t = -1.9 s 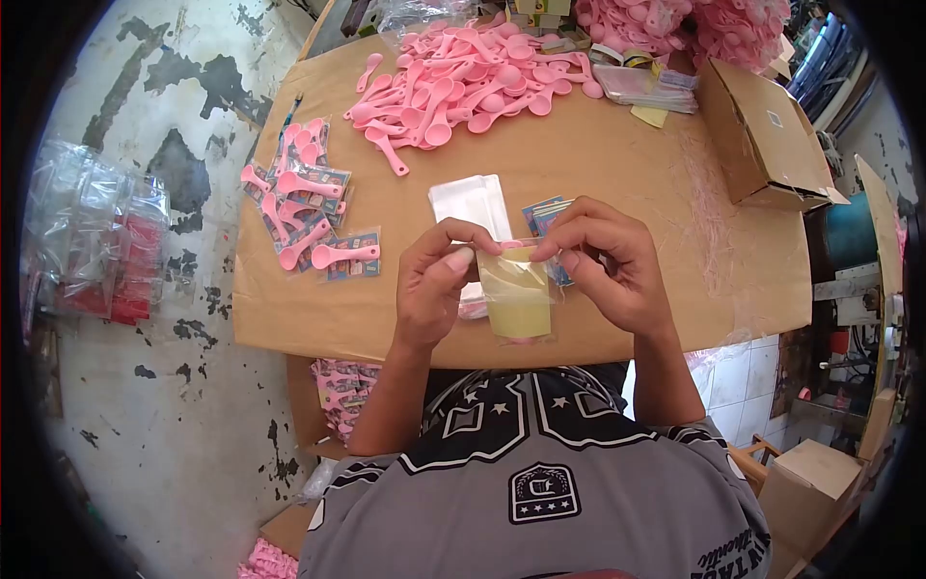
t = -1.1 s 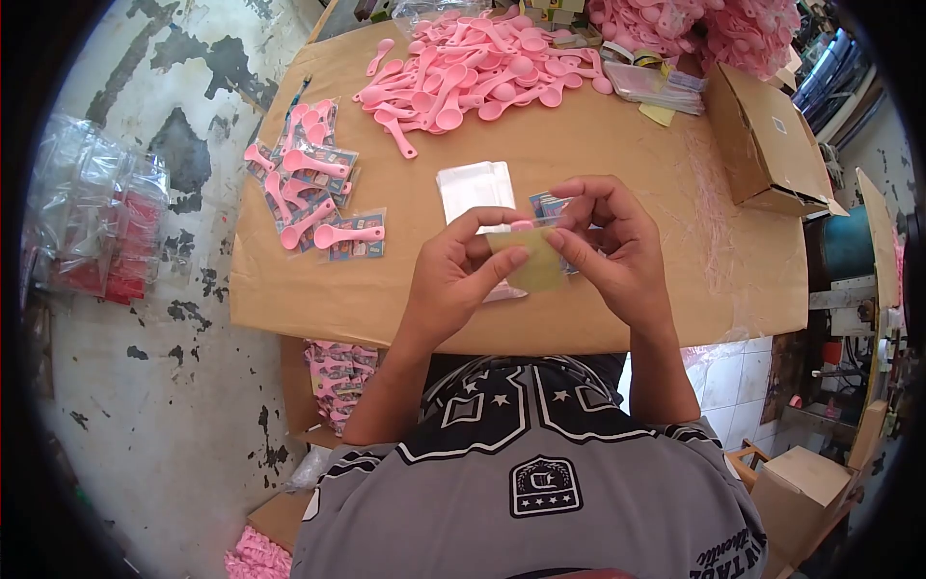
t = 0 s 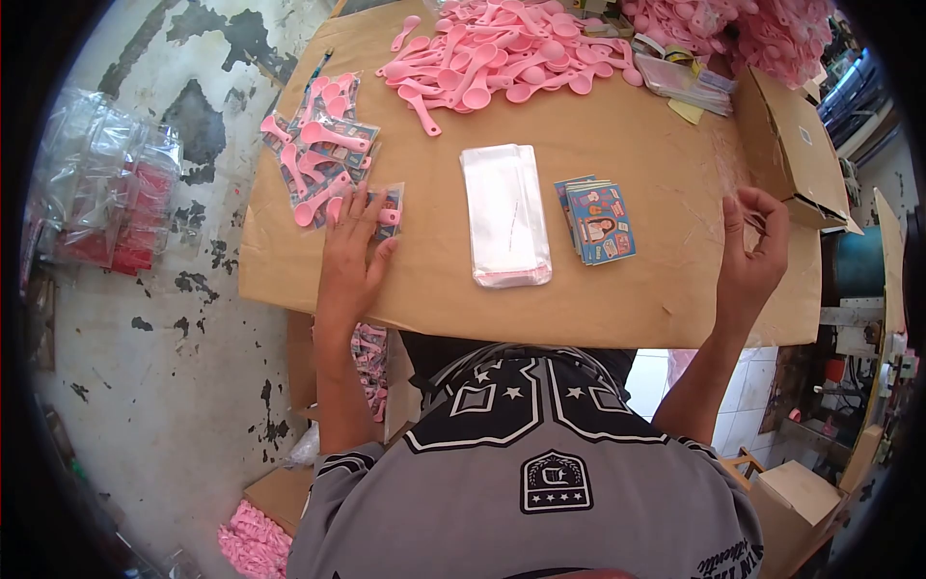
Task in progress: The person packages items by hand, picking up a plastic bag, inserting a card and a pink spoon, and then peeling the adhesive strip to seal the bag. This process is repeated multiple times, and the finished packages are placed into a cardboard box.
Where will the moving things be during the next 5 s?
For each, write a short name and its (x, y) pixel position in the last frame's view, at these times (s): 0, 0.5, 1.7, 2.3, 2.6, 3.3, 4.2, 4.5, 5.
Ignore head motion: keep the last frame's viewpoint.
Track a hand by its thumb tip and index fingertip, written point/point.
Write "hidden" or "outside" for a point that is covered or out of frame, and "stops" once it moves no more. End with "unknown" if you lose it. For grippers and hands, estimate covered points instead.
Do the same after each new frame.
packaged pink spoon with card: (368, 211) (347, 201) stops
clear plastic bag: hidden hidden (454, 163) (437, 205) (441, 206) (429, 193) (516, 206) (504, 223) (504, 235)
blue printed card with yellow back: (600, 221) (600, 221) (599, 220) (648, 204) (544, 226) (540, 227) (511, 199) (499, 219) (500, 230)
left hand: (388, 237)/(381, 192) (409, 218)/(404, 199) (454, 195)/(454, 189) (429, 201)/(437, 206) (435, 205)/(442, 211) (437, 202)/(438, 183) (521, 216)/(520, 191) (497, 208)/(477, 151) (500, 209)/(504, 159)
right hand: (734, 199)/(742, 196) (764, 206)/(775, 194) (618, 224)/(639, 215) (649, 205)/(648, 208) (556, 236)/(556, 229) (560, 235)/(556, 224) (557, 226)/(561, 216) (536, 236)/(532, 235) (529, 246)/(552, 257)

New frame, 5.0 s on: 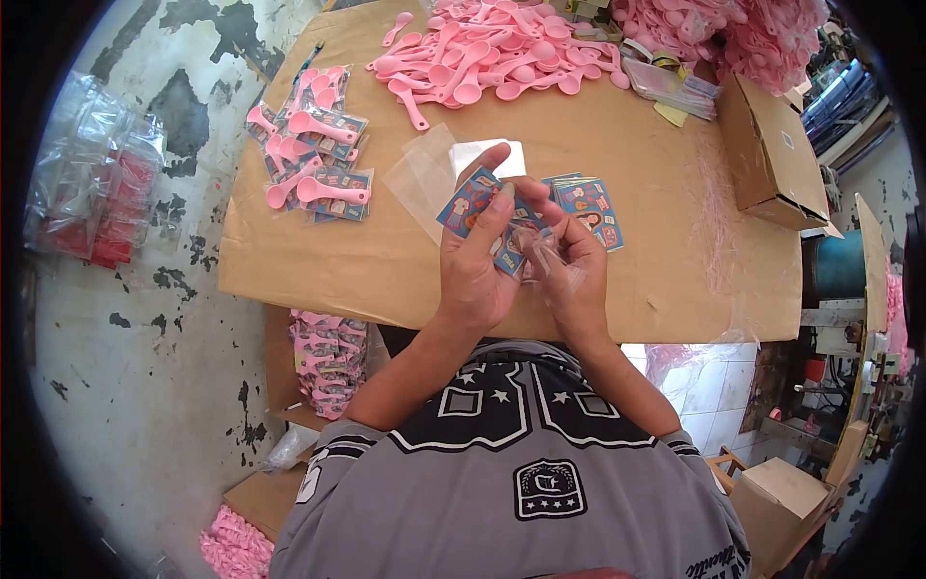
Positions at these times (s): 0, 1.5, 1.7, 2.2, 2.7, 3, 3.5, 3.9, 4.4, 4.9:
clear plastic bag: (496, 224) (404, 258) (398, 257) (434, 258) (394, 268) (397, 257) (405, 255) (398, 257) (395, 215) (457, 206)
blue printed card with yellow back: (492, 220) (398, 255) (391, 254) (428, 255) (388, 266) (391, 254) (399, 252) (392, 254) (384, 212) (443, 193)
pink plastic spoon: hidden (558, 127) (573, 137) (569, 165) (569, 165) (569, 165) (577, 157) (600, 145) (601, 163) (492, 232)
left hand: (495, 197)/(498, 149) (380, 218)/(397, 204) (375, 219)/(392, 205) (416, 218)/(433, 204) (372, 232)/(387, 217) (372, 221)/(389, 206) (379, 215)/(397, 201) (371, 222)/(388, 207) (340, 189)/(358, 163) (394, 167)/(425, 141)
right hand: (520, 237)/(542, 249) (576, 113)/(571, 88) (601, 129)/(606, 108) (474, 101)/(459, 61) (559, 113)/(534, 86) (597, 125)/(591, 108) (569, 158)/(565, 144) (594, 113)/(585, 101) (648, 173)/(645, 166) (555, 252)/(546, 235)

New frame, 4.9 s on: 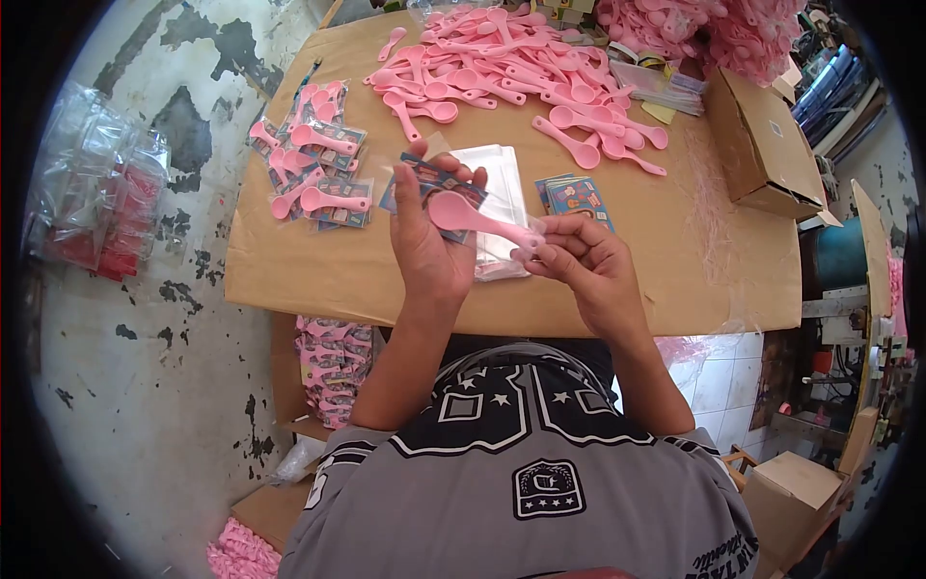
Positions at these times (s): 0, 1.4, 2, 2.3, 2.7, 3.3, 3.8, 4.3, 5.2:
clear plastic bag: (451, 206) (521, 244) (524, 249) (539, 267) (530, 271) (522, 267) (548, 268) (520, 252) (540, 276)
blue printed card with yellow back: (438, 194) (520, 248) (524, 253) (539, 268) (530, 274) (522, 268) (547, 271) (520, 252) (540, 275)
pink plastic spoon: (482, 221) (526, 285) (522, 297) (521, 302) (519, 310) (510, 302) (516, 294) (521, 287) (544, 314)
left hand: (391, 171)/(420, 146) (527, 220)/(524, 182) (531, 251)/(524, 178) (546, 261)/(536, 193) (540, 254)/(527, 187) (534, 247)/(515, 183) (556, 259)/(551, 189) (524, 223)/(526, 200) (513, 248)/(513, 242)
right hand: (546, 245)/(538, 230) (547, 234)/(562, 188) (545, 196)/(544, 175) (611, 165)/(619, 150) (558, 201)/(562, 180) (622, 179)/(625, 161) (579, 196)/(586, 184) (610, 210)/(604, 203) (581, 248)/(573, 246)

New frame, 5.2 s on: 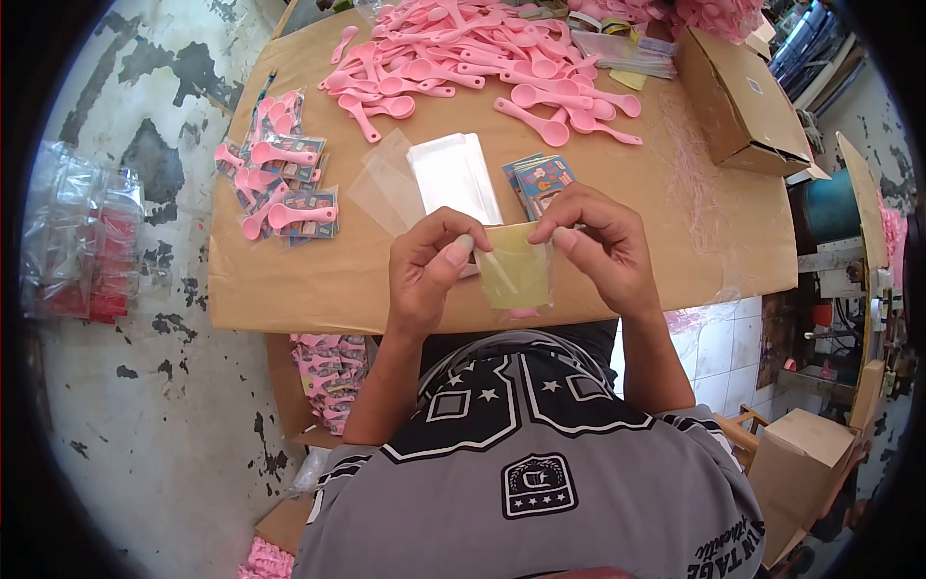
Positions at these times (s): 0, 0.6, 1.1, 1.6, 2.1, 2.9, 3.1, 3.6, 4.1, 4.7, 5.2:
clear plastic bag: (514, 269) (295, 181) stops
blue printed card with yellow back: (514, 268) (295, 182) (304, 183) stops
pink plastic spoon: (521, 310) (300, 176) stops
clear plastic bag: (379, 195) (379, 195) (391, 198) (379, 199) (391, 195) (445, 186) (452, 186) (484, 217) (470, 204) (491, 237) (428, 241)
blue printed card with yellow back: (546, 182) (546, 182) (554, 189) (613, 166) (573, 172) (522, 210) (541, 218) (506, 231) (456, 201) (485, 234) (422, 239)
left hand: (478, 245)/(478, 239) (298, 213)/(293, 182) (414, 224)/(393, 237) (373, 236)/(364, 221) (400, 234)/(411, 220) (456, 188)/(456, 170) (459, 185)/(456, 167) (469, 200)/(473, 177) (478, 216)/(479, 193) (450, 191)/(455, 145) (390, 194)/(416, 180)
right hand: (551, 237)/(543, 235) (603, 182)/(609, 164) (561, 193)/(580, 199) (615, 169)/(606, 171) (584, 184)/(581, 168) (544, 221)/(537, 207) (558, 224)/(551, 211) (528, 238)/(522, 216) (505, 205)/(505, 194) (502, 249)/(517, 247) (492, 259)/(495, 244)

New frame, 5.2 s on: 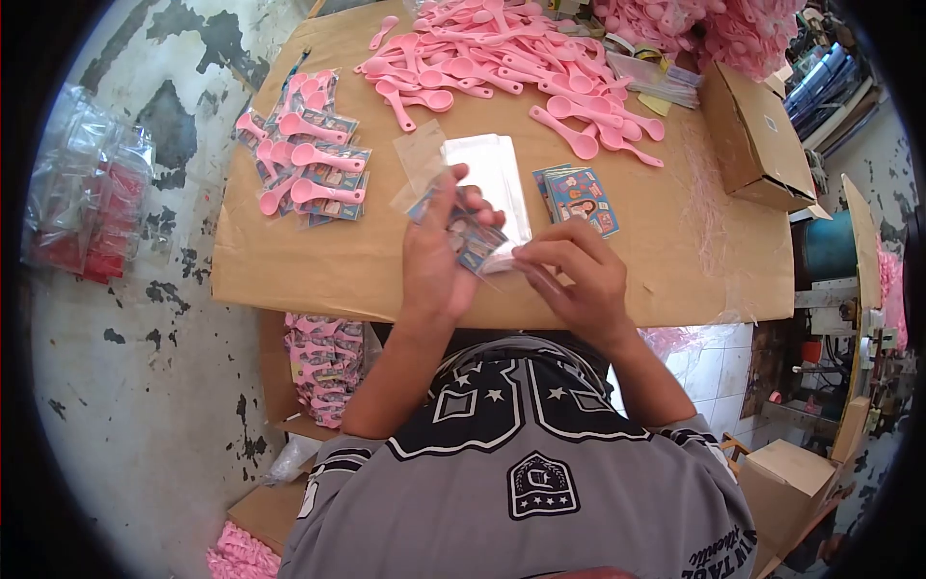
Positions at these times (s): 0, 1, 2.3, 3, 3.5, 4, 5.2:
clear plastic bag: (463, 232) (391, 234) (482, 232) (543, 244) (516, 253) (519, 269) (517, 255)
blue printed card with yellow back: (457, 229) (384, 231) (480, 230) (535, 248) (515, 260) (520, 275) (517, 260)
pink plastic spoon: (566, 133) (592, 123) (460, 220) (572, 234) (514, 222) (523, 242) (512, 222)
left hand: (434, 179)/(460, 170) (326, 209)/(360, 174) (439, 189)/(473, 174) (471, 194)/(496, 175) (515, 238)/(510, 194) (517, 258)/(508, 193) (490, 233)/(498, 210)
right hand: (527, 255)/(534, 240) (613, 130)/(615, 117) (506, 275)/(522, 233) (560, 254)/(552, 231) (557, 232)/(572, 194) (535, 208)/(529, 182) (534, 227)/(529, 219)

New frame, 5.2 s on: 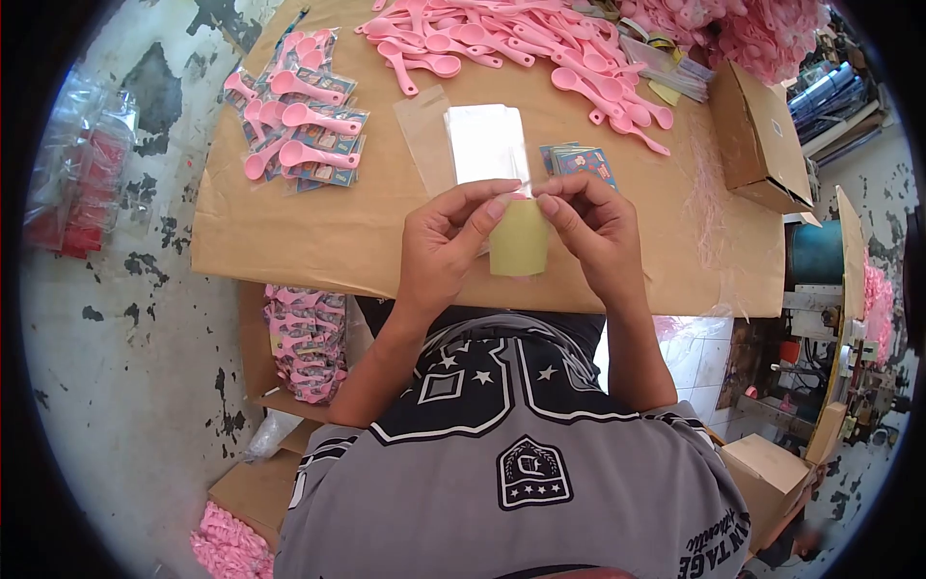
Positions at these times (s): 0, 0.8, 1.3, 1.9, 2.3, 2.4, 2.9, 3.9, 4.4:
clear plastic bag: (518, 232) (546, 258) (528, 211) (292, 145) stops
blue printed card with yellow back: (518, 237) (546, 255) (525, 212) (295, 147) stops
pink plastic spoon: (518, 197) (546, 298) (525, 209) (291, 143) stops
left hand: (501, 207)/(509, 183) (526, 233)/(526, 207) (484, 221)/(507, 190) (358, 172)/(359, 143) (486, 138)/(499, 103) (462, 126)/(485, 91) (443, 118)/(563, 98) (708, 330)/(720, 181) (511, 167)/(484, 171)
right hand: (548, 205)/(542, 196) (586, 230)/(586, 225) (616, 202)/(629, 184) (738, 163)/(738, 142) (540, 214)/(569, 143) (586, 224)/(625, 122) (717, 188)/(746, 121) (763, 329)/(739, 152) (728, 195)/(699, 197)

